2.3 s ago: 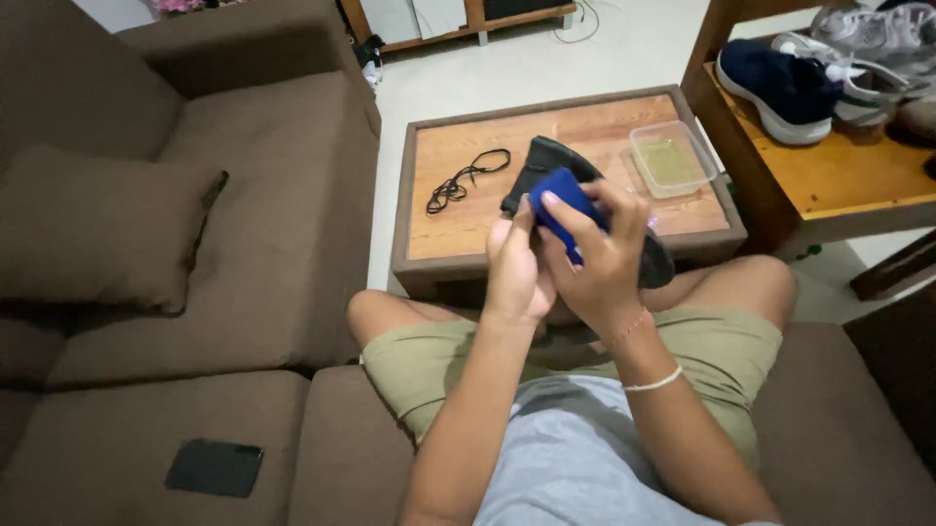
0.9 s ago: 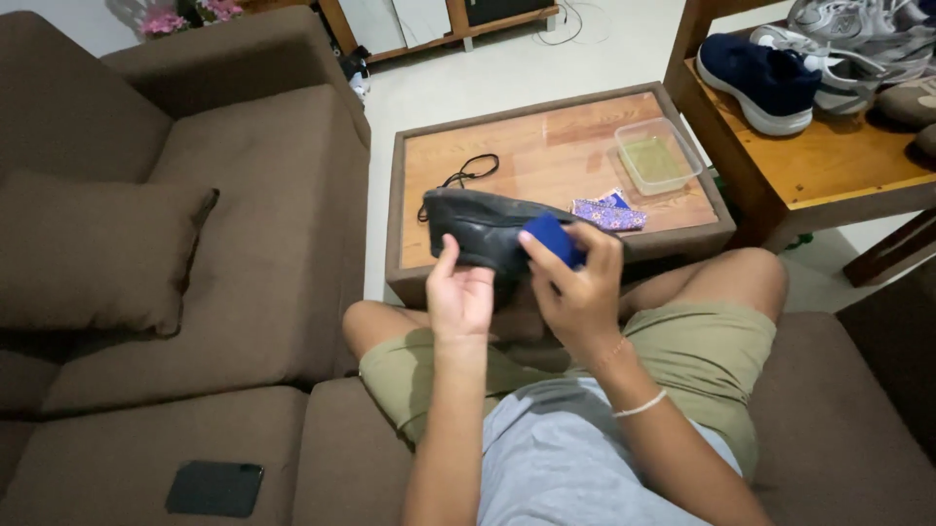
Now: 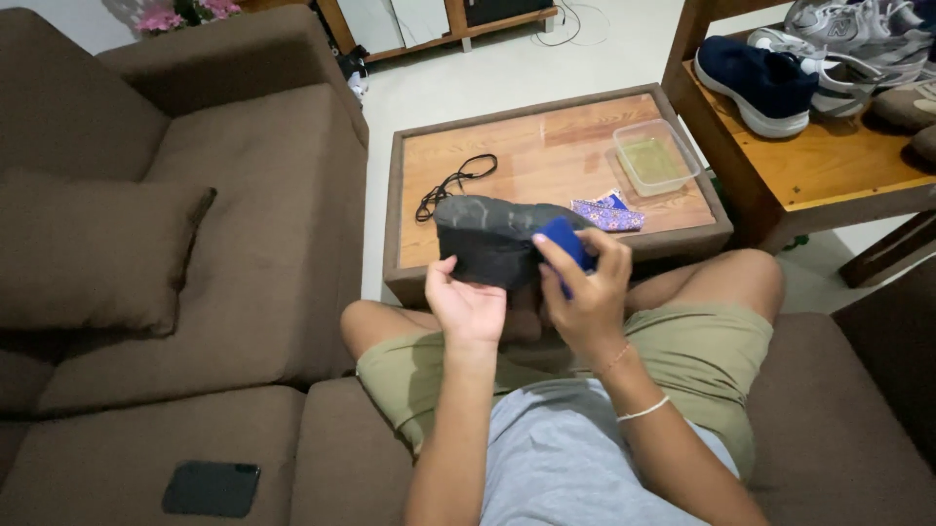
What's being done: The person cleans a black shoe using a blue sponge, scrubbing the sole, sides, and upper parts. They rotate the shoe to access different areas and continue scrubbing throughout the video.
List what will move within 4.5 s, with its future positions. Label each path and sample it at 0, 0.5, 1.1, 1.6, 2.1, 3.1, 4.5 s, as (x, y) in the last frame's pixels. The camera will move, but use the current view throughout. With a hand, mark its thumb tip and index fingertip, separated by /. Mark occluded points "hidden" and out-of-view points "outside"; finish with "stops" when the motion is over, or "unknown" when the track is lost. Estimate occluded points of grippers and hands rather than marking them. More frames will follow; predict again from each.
black leather shoe: (505, 241) (499, 244) (506, 251) (504, 264) (516, 267) (511, 271) (508, 268)
blue shoe brush: (565, 248) (579, 253) (592, 240) (556, 245) (525, 265) (519, 265) (553, 277)
left hand: (453, 247)/(461, 233) (406, 269)/(428, 247) (419, 264)/(442, 251) (429, 261)/(450, 256) (440, 265)/(459, 266) (439, 278)/(456, 292) (433, 263)/(456, 265)
right hand: (544, 262)/(538, 238) (558, 267)/(558, 236) (576, 249)/(574, 217) (538, 262)/(529, 231) (509, 287)/(492, 263) (506, 286)/(492, 266) (542, 297)/(526, 277)

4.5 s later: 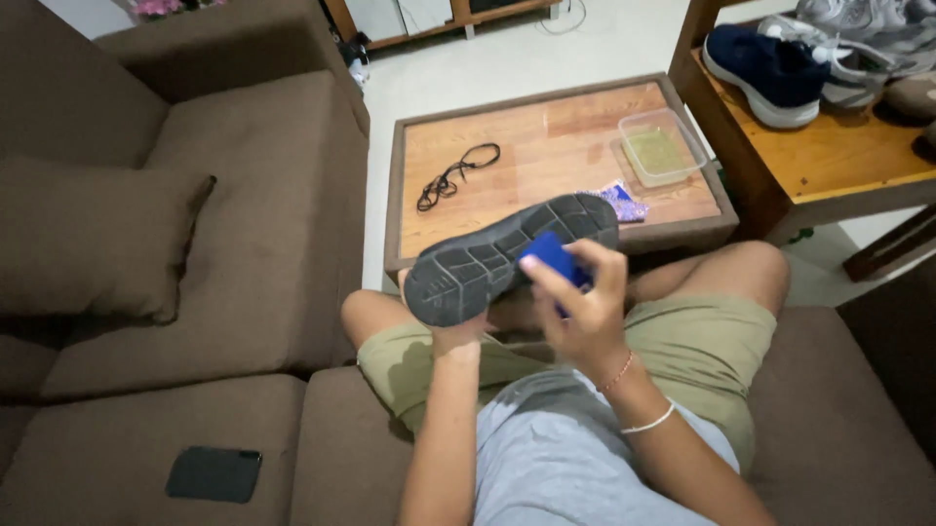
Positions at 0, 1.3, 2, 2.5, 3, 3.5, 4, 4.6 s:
black leather shoe: (507, 256) (550, 245) (536, 241) (540, 249) (541, 258) (538, 257) (535, 256) (530, 254)
blue shoe brush: (553, 264) (614, 236) (567, 248) (617, 227) (633, 226) (603, 243) (588, 270) (639, 213)
left hand: (431, 251)/(455, 253) (514, 285)/(490, 238) (514, 313)/(462, 229) (505, 313)/(457, 229) (499, 300)/(463, 237) (514, 305)/(485, 252) (508, 306)/(481, 272) (486, 302)/(455, 271)
right hand: (542, 284)/(526, 265) (593, 254)/(598, 222) (564, 262)/(544, 249) (597, 236)/(593, 212) (613, 238)/(611, 211) (590, 259)/(581, 232) (575, 284)/(568, 261) (620, 220)/(626, 191)

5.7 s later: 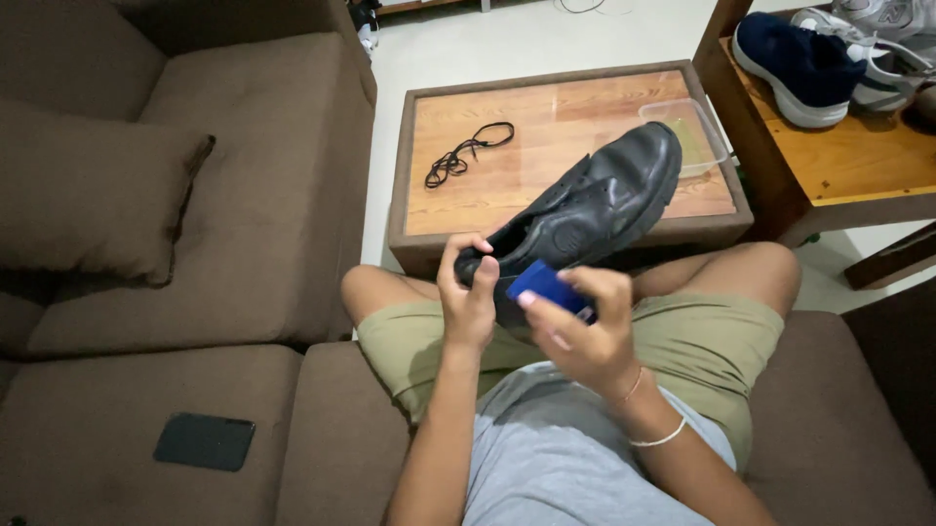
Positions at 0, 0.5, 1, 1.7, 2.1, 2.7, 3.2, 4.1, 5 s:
black leather shoe: (578, 215) (569, 212) (556, 227) (578, 222) (578, 220) (567, 224) (577, 221) (564, 242) (571, 241)
blue shoe brush: (550, 292) (577, 257) (626, 233) (568, 274) (578, 268) (622, 252) (594, 256) (625, 218) (688, 203)
left hand: (493, 251)/(486, 250) (468, 249)/(481, 247) (468, 251)/(475, 251) (496, 284)/(496, 268) (486, 284)/(496, 269) (480, 274)/(490, 268) (502, 301)/(503, 287) (501, 319)/(503, 300) (495, 309)/(502, 297)
right hand: (535, 313)/(525, 303) (563, 271)/(550, 253) (603, 239)/(610, 214) (555, 286)/(551, 265) (558, 281)/(553, 259) (603, 262)/(601, 237) (574, 275)/(566, 257) (610, 231)/(603, 204) (665, 206)/(679, 175)

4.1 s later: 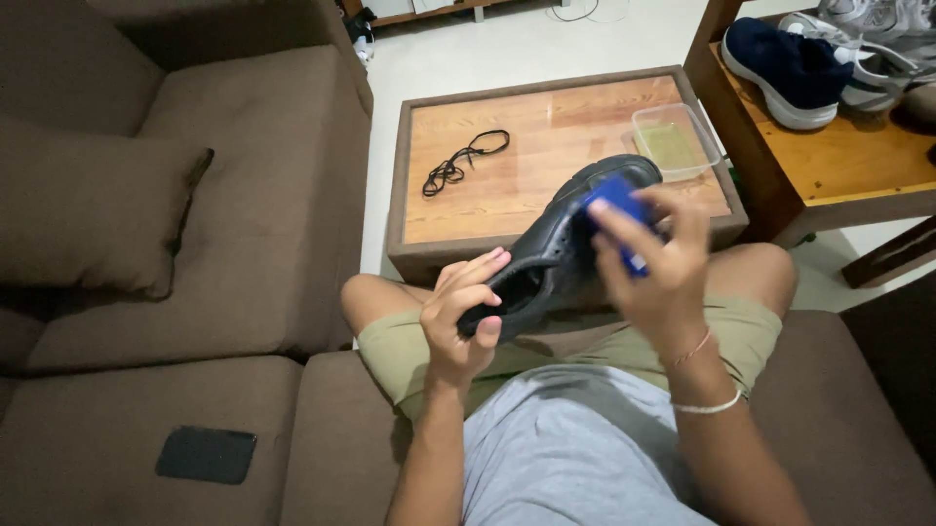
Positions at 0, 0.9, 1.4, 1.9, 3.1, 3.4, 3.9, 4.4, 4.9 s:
black leather shoe: (559, 245) (566, 244) (557, 234) (555, 231) (558, 233) (560, 221) (571, 207) (530, 216) (539, 217)
blue shoe brush: (619, 221) (681, 205) (632, 251) (623, 256) (643, 234) (602, 252) (596, 260) (574, 297) (578, 290)
left hand: (499, 323)/(500, 305) (492, 313)/(499, 301) (455, 289)/(477, 289) (440, 279)/(467, 284) (438, 274)/(469, 280) (501, 299)/(489, 287) (530, 283)/(514, 300) (510, 274)/(512, 294) (502, 247)/(509, 266)
right hand: (605, 234)/(597, 207) (658, 208)/(670, 178) (610, 265)/(622, 241) (601, 272)/(609, 251) (618, 246)/(625, 222) (581, 266)/(587, 240) (578, 282)/(573, 251) (561, 320)/(549, 297) (562, 309)/(548, 289)

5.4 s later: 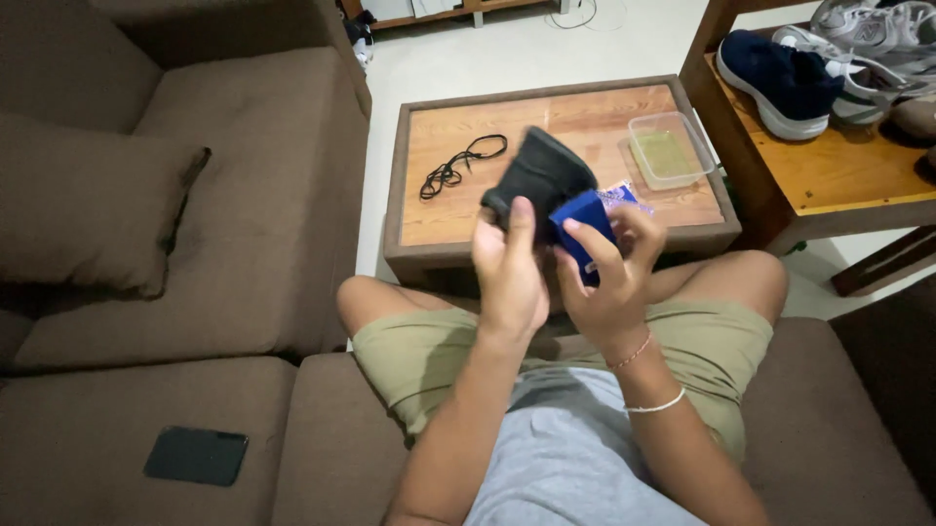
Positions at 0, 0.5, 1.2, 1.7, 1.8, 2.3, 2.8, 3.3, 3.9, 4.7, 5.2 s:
black leather shoe: (541, 183) (514, 199) (509, 214) (513, 225) (511, 219) (505, 220) (516, 224) (525, 226) (510, 227) (526, 202) (521, 200)
blue shoe brush: (585, 234) (585, 241) (557, 223) (578, 235) (599, 245) (601, 248) (615, 238) (574, 248) (559, 245) (558, 231) (545, 241)
left hand: (527, 194)/(522, 188) (466, 191)/(476, 189) (477, 211)/(495, 208) (468, 215)/(479, 211) (442, 214)/(453, 212) (426, 210)/(438, 210) (444, 222)/(457, 225) (458, 226)/(470, 228) (476, 218)/(488, 215) (482, 227)/(500, 223) (481, 233)/(496, 220)
right hand: (562, 242)/(569, 217) (563, 252)/(571, 224) (535, 233)/(533, 208) (555, 239)/(556, 215) (576, 249)/(579, 226) (581, 253)/(586, 228) (589, 239)/(603, 219) (552, 255)/(561, 232) (540, 253)/(543, 226) (539, 253)/(534, 230) (537, 256)/(522, 244)

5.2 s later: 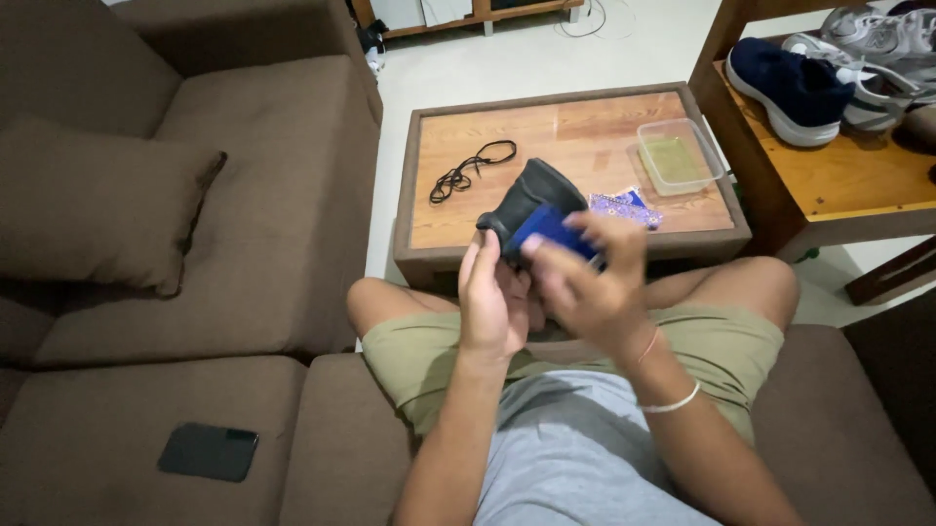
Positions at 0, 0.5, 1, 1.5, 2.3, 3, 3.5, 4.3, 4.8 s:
black leather shoe: (529, 202) (535, 222) (543, 198) (542, 199) (541, 183) (553, 140) (581, 81) (500, 188) (516, 205)
blue shoe brush: (553, 241) (595, 205) (558, 241) (570, 238) (629, 165) (592, 208) (620, 187) (576, 226) (597, 247)
left hand: (490, 234)/(505, 222) (500, 234)/(511, 218) (523, 240)/(530, 217) (532, 264)/(528, 221) (563, 272)/(598, 190) (545, 178)/(497, 122) (572, 155)/(553, 95) (464, 186)/(424, 193) (473, 209)/(445, 206)
right hand: (545, 256)/(531, 244) (570, 214)/(566, 189) (538, 263)/(530, 237) (550, 253)/(548, 226) (611, 200)/(638, 150) (566, 224)/(585, 185) (600, 207)/(621, 174) (554, 238)/(551, 212) (574, 253)/(581, 225)

